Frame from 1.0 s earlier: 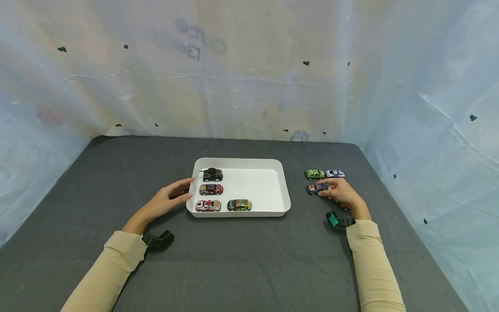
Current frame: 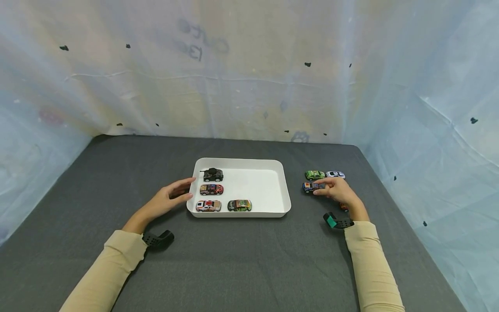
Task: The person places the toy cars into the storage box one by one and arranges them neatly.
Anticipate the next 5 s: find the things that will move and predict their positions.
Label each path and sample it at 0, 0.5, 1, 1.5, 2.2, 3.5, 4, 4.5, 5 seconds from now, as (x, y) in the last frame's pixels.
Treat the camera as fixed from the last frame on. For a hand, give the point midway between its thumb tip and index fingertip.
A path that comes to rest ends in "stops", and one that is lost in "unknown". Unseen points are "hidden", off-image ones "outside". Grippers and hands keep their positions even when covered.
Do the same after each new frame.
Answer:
dark blue and orange toy car: (313, 186) (309, 184) (303, 182) (293, 182) (276, 186) (245, 188) (241, 189) stops
right hand: (311, 188) (307, 185) (300, 184) (291, 185) (274, 188) (241, 190) (238, 190) stops

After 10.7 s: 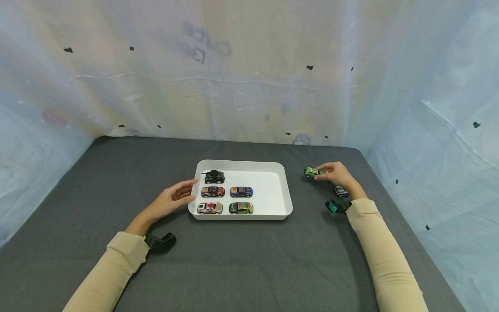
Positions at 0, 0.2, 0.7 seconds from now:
bright green toy car: (314, 172) (312, 172) (302, 169)
right hand: (313, 174) (310, 173) (301, 172)

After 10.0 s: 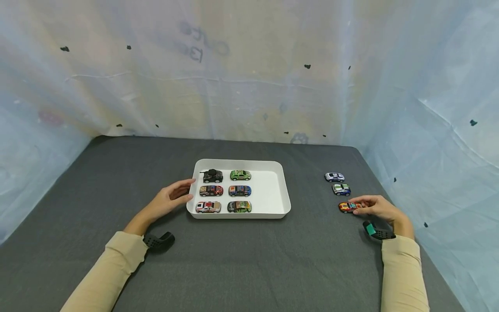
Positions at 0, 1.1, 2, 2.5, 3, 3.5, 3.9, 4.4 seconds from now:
red and yellow toy car: (351, 207) (346, 199) (328, 191) (315, 189) (302, 191) (288, 194) (280, 195) (275, 199)
right hand: (350, 209) (345, 200) (326, 192) (313, 191) (300, 193) (286, 196) (279, 196) (275, 200)

